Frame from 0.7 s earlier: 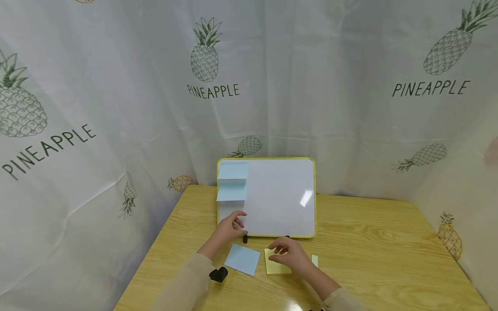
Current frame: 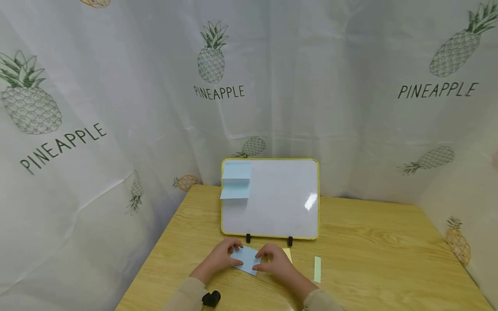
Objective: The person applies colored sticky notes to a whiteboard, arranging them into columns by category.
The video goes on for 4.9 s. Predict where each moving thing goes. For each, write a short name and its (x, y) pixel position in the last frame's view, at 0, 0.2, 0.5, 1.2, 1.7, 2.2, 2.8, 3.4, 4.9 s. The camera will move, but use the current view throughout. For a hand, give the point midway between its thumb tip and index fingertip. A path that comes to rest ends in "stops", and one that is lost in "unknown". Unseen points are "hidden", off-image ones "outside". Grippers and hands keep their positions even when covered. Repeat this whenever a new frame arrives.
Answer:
blue sticky note: (247, 259) (246, 259) (245, 259) (248, 256) (247, 256) (248, 253) (254, 248) (257, 247) (264, 247)
blue sticky note pad: (247, 261) (246, 260) (246, 262) (247, 265) (248, 267) (248, 266) (250, 267) (250, 267) (251, 271)
right hand: (255, 268) (255, 270) (254, 271) (254, 268) (257, 265) (259, 262) (264, 256) (266, 251) (276, 243)

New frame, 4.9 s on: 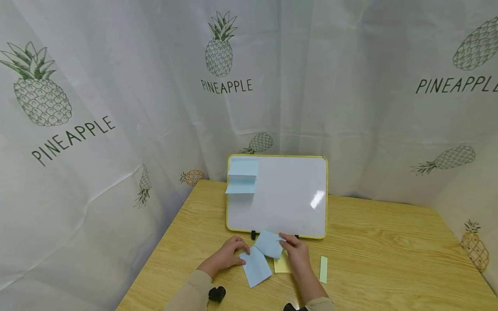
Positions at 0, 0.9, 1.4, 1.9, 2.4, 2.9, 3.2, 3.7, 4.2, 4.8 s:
blue sticky note: (269, 244) (274, 243) (276, 240) (270, 229) (253, 219) (246, 212) (242, 210) stops
blue sticky note pad: (256, 268) (254, 267) (254, 261) (247, 258) stops
left hand: (248, 264) (248, 264) (248, 261) (247, 241) (240, 215) (235, 217) (232, 212) stops
right hand: (281, 241) (288, 240) (291, 242) (291, 232) (273, 222) (260, 218) (255, 217) (254, 218) (253, 220) (255, 227)

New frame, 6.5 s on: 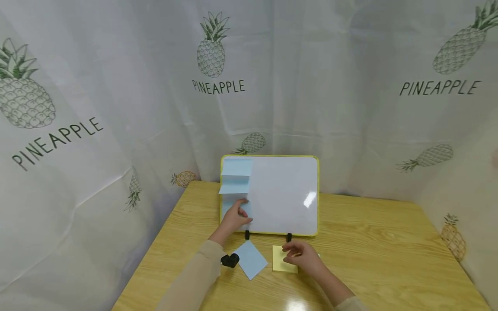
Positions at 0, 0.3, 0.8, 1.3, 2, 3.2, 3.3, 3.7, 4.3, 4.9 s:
yellow sticky note: hidden hidden hidden (284, 258) (284, 258) (280, 259) (280, 259) (281, 255) (282, 250) (285, 241)
yellow sticky note pad: (282, 259) (282, 259) (282, 259) (285, 258) (285, 260) (282, 269) stops
left hand: (251, 212) (259, 216) (274, 242) (277, 266) (276, 267) (277, 263) (277, 263) (277, 262) stops
right hand: (285, 258) (288, 262) (290, 266) (286, 273) (286, 271) (289, 266) (289, 266) (288, 262) (286, 255) (292, 244)

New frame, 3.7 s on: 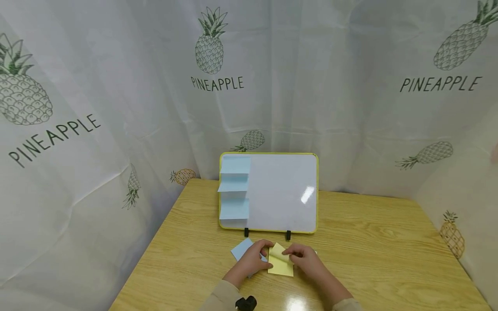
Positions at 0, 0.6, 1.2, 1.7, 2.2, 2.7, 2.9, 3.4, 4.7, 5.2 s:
yellow sticky note: (280, 252) (282, 247) (284, 239) (287, 236) (283, 229) (271, 210) (272, 204) (269, 181) (265, 169) (265, 168)
left hand: (276, 260) (276, 259) (275, 256) (275, 256) (274, 245) (270, 211) (267, 203) (265, 181) (259, 167) (259, 166)
right hand: (287, 259) (285, 252) (291, 241) (295, 238) (296, 235) (287, 220) (284, 212) (279, 187) (274, 173) (274, 173)

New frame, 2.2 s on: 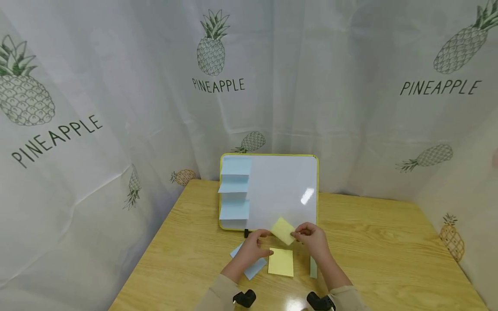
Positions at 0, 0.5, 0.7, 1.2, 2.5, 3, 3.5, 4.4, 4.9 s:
yellow sticky note: (283, 231) (272, 211) (272, 205) (270, 182) (265, 170) (265, 169) (265, 170) (268, 169) (269, 169)
left hand: (274, 246) (271, 212) (267, 204) (265, 182) (260, 168) (260, 167) (260, 166) (265, 167) (271, 168)
right hand: (296, 236) (287, 221) (284, 214) (279, 188) (274, 175) (274, 174) (276, 175) (289, 206) (299, 225)

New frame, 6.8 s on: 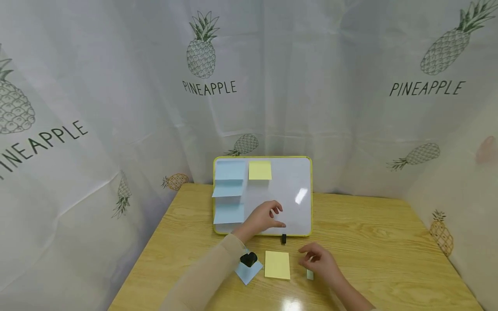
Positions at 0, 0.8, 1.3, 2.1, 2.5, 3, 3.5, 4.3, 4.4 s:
yellow sticky note: hidden (277, 264) (276, 264) (277, 261) (277, 260) (275, 257) (277, 253) (280, 247) (280, 247)
left hand: (286, 222) (276, 267) (274, 276) (274, 273) (274, 266) (273, 267) (274, 266) stops
right hand: (301, 260) (286, 278) (283, 282) (285, 271) (285, 266) (284, 262) (283, 259) (285, 251) (286, 250)

